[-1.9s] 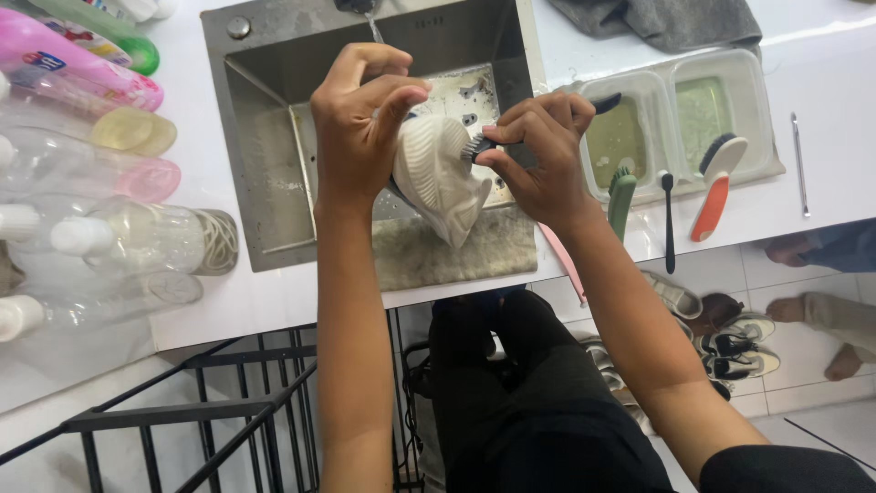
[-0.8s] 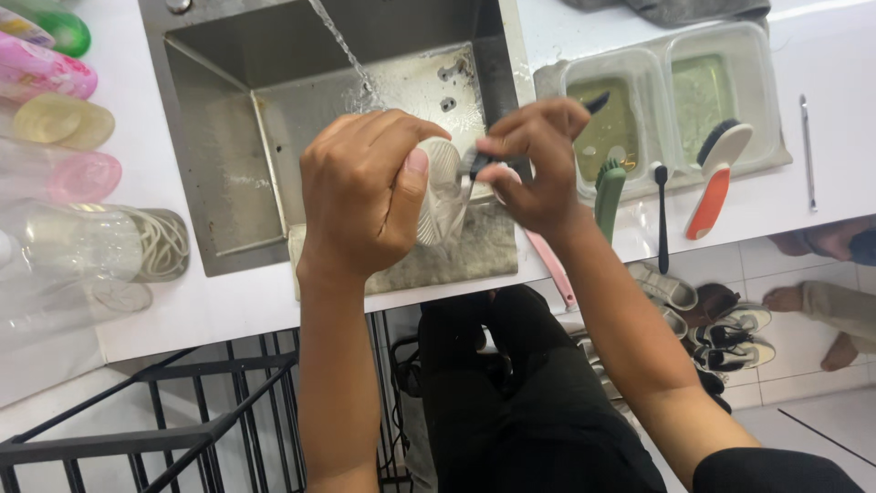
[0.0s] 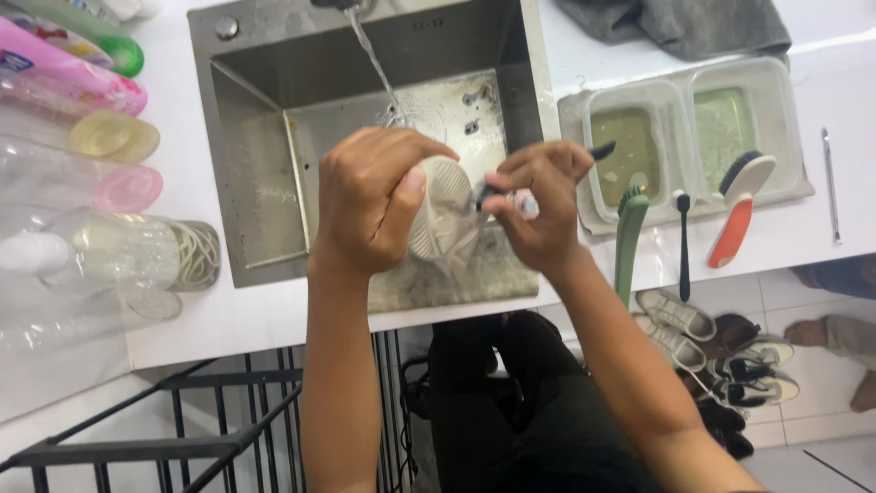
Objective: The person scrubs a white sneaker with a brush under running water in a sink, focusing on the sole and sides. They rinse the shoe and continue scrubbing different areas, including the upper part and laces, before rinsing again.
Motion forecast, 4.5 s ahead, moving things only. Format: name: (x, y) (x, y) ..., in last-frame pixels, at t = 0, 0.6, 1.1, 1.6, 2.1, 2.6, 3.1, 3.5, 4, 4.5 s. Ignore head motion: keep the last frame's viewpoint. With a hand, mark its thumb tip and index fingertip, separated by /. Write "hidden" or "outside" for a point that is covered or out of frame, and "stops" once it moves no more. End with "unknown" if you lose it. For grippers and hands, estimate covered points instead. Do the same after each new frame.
white sneaker with teal stripes: (442, 216) (440, 207) (447, 203) (448, 198) (449, 188) (440, 191) (435, 182) (426, 166) (430, 159) (456, 187)
black scrubbing brush: (543, 177) (541, 162) (551, 143) (549, 114) (551, 96) (546, 118) (535, 166) (535, 164) (534, 166) (553, 193)
left hand: (420, 171)/(453, 167) (420, 162)/(456, 154) (422, 160)/(456, 151) (419, 165)/(454, 156) (421, 142)/(453, 145) (413, 130)/(454, 142) (406, 124)/(447, 132) (376, 129)/(432, 125) (388, 122)/(442, 119) (417, 148)/(463, 136)
right hand: (487, 209)/(494, 191) (468, 214)/(488, 188) (477, 187)/(498, 169) (477, 160)/(492, 139) (467, 156)/(491, 136) (447, 202)/(468, 163) (440, 246)/(463, 213) (446, 212)/(474, 196) (449, 208)/(476, 198) (506, 165)/(528, 221)

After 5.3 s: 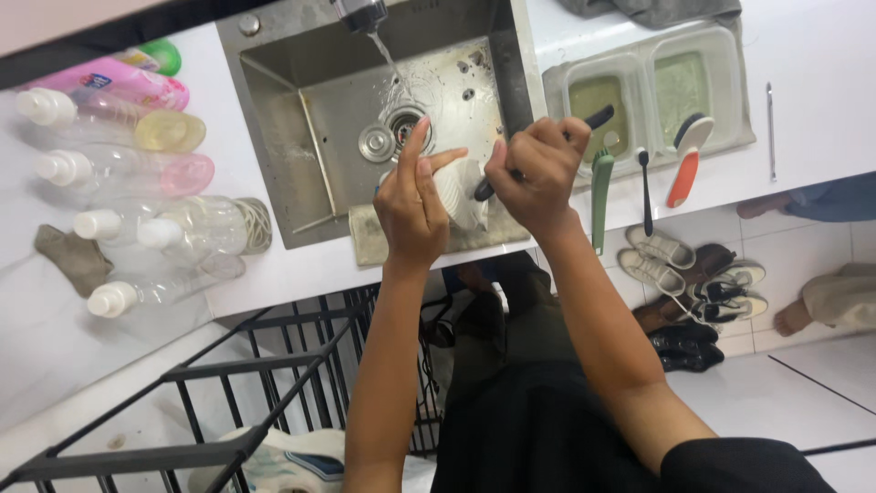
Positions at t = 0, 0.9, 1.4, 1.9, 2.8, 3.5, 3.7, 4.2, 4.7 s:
white sneaker with teal stripes: (460, 194) (467, 200) (466, 199) (455, 180) (456, 174) (463, 169) (459, 171) (456, 171) (447, 171)
black scrubbing brush: (543, 153) (537, 179) (521, 203) (503, 215) (498, 181) (498, 185) (492, 198) (490, 203) (484, 205)
left hand: (421, 166)/(428, 121) (425, 178)/(424, 136) (439, 179)/(466, 159) (422, 145)/(452, 139) (433, 139)/(457, 131) (445, 139)/(464, 128) (438, 142)/(460, 130) (432, 142)/(456, 130) (421, 143)/(448, 135)
right hand: (497, 140)/(518, 180) (494, 171)/(513, 207) (491, 184)/(507, 224) (492, 211)/(491, 193) (481, 179)/(485, 167) (483, 186)/(484, 168) (475, 197)/(474, 180) (475, 203)/(477, 185) (471, 207)/(473, 192)

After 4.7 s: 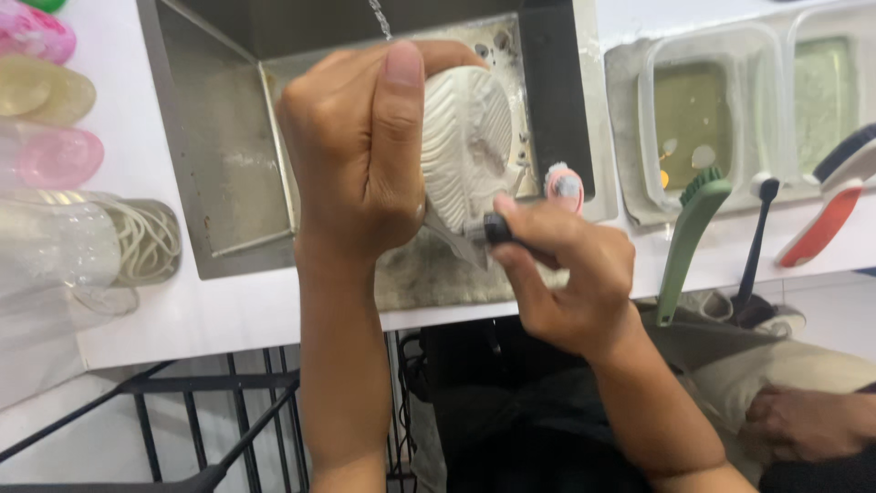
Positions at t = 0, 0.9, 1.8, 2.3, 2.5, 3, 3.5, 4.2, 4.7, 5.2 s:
white sneaker with teal stripes: (465, 159) (462, 154) (503, 125) (522, 168) (536, 165) (487, 193) (484, 193) (517, 210) (512, 210) (502, 213)
black scrubbing brush: (528, 244) (560, 167) (609, 135) (599, 201) (582, 264) (554, 253) (546, 274) (571, 269) (553, 249) (559, 303)
left hand: (397, 56)/(475, 73) (410, 52)/(479, 84) (442, 15)/(523, 73) (459, 80)/(516, 93) (537, 145)/(539, 114) (440, 183)/(484, 136) (391, 199)/(444, 145) (435, 221)/(464, 163) (437, 230)/(458, 165) (417, 234)/(444, 175)
right hand: (500, 245)/(507, 216) (531, 159)/(545, 139) (556, 121)/(563, 68) (557, 181)/(577, 178) (549, 240)/(555, 232) (518, 236)/(514, 223) (515, 267)/(515, 255) (542, 253)/(538, 238) (539, 239)/(534, 223) (538, 299)/(533, 269)

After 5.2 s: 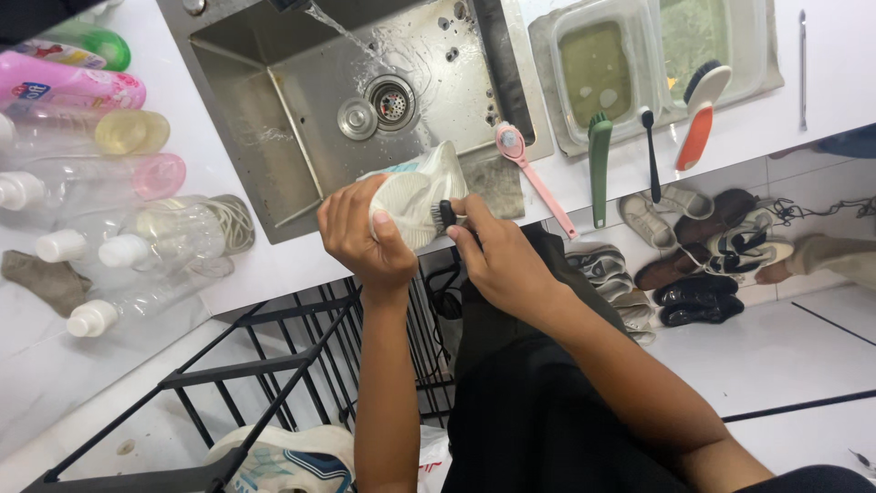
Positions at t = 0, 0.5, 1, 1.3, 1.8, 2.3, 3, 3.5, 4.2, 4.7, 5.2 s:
white sneaker with teal stripes: (415, 199) (422, 198) (432, 200) (433, 199) (433, 199) (423, 206) (408, 233) (416, 232) (426, 222) (407, 230) (380, 242)
black scrubbing brush: (465, 229) (472, 240) (473, 240) (468, 243) (463, 241) (476, 245) (451, 237) (456, 252) (469, 223) (459, 213) (473, 210)
left hand: (380, 216)/(391, 184) (386, 210)/(402, 176) (402, 214)/(417, 180) (401, 213)/(416, 178) (399, 218)/(414, 182) (383, 224)/(402, 187) (402, 265)/(386, 238) (384, 278)/(400, 234) (398, 258)/(411, 219) (361, 267)/(372, 233) (308, 327)/(307, 291)
right hand: (453, 229)/(452, 214) (459, 236)/(455, 224) (459, 239)/(453, 228) (455, 242)/(450, 228) (451, 238)/(442, 230) (460, 247)/(458, 233) (439, 237)/(435, 226) (446, 252)/(443, 246) (454, 222)/(455, 218) (447, 217)/(451, 207) (439, 179)/(453, 191)

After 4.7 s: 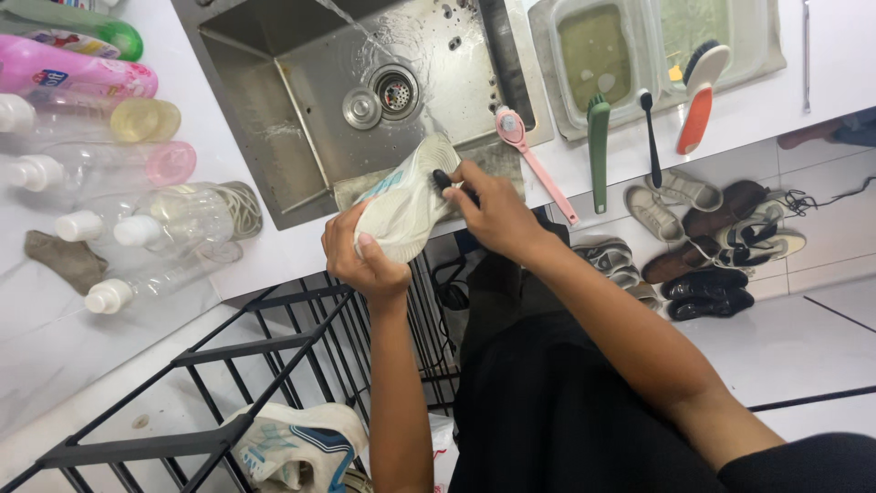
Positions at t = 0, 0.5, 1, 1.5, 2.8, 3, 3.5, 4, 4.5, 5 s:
white sneaker with teal stripes: (408, 201) (382, 217) (362, 56) (353, 56) (327, 30) (369, 31) (358, 52) (385, 95) (353, 121) (362, 124)
black scrubbing brush: (460, 190) (473, 186) (408, 11) outside (458, 99) (464, 95) (457, 100) (426, 75) (406, 102) (379, 118)
left hand: (362, 235)/(374, 205) (312, 298)/(311, 263) (353, 105)/(326, 82) (334, 13)/(305, 2) outside outside (329, 20)/outside (338, 37)/(332, 26) (314, 88)/(302, 47) (302, 70)/(326, 52)
right hand: (448, 194)/(452, 185) (440, 155)/(454, 167) outside/(381, 9) outside (423, 80)/(430, 70) (433, 74)/(438, 67) (426, 78)/(426, 69) (416, 74)/(402, 39) (387, 103)/(380, 86) (365, 114)/(364, 115)

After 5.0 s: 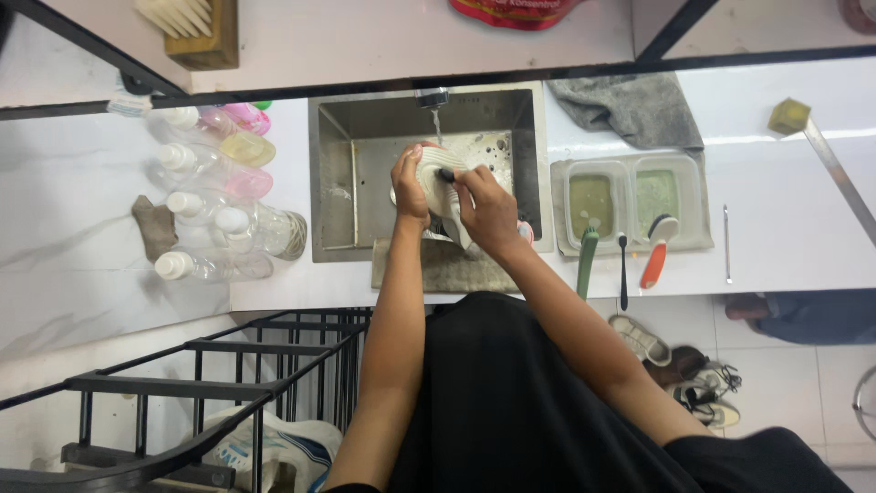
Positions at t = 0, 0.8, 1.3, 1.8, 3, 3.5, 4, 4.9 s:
black scrubbing brush: (464, 189) (468, 185) (456, 221) (461, 207) (464, 226) (457, 219) (468, 211) (469, 215)
left hand: (421, 148)/(437, 144) (421, 151)/(437, 148) (410, 159)/(426, 155) (411, 158)/(425, 154) (412, 164)/(427, 160) (422, 163)/(436, 158) (433, 165)/(453, 159) (430, 176)/(459, 165)
right hand: (456, 184)/(455, 184) (461, 181)/(461, 182) (449, 216)/(449, 216) (449, 204)/(454, 199) (451, 224)/(456, 220) (445, 217)/(450, 215) (456, 209)/(459, 208) (462, 213)/(465, 213)

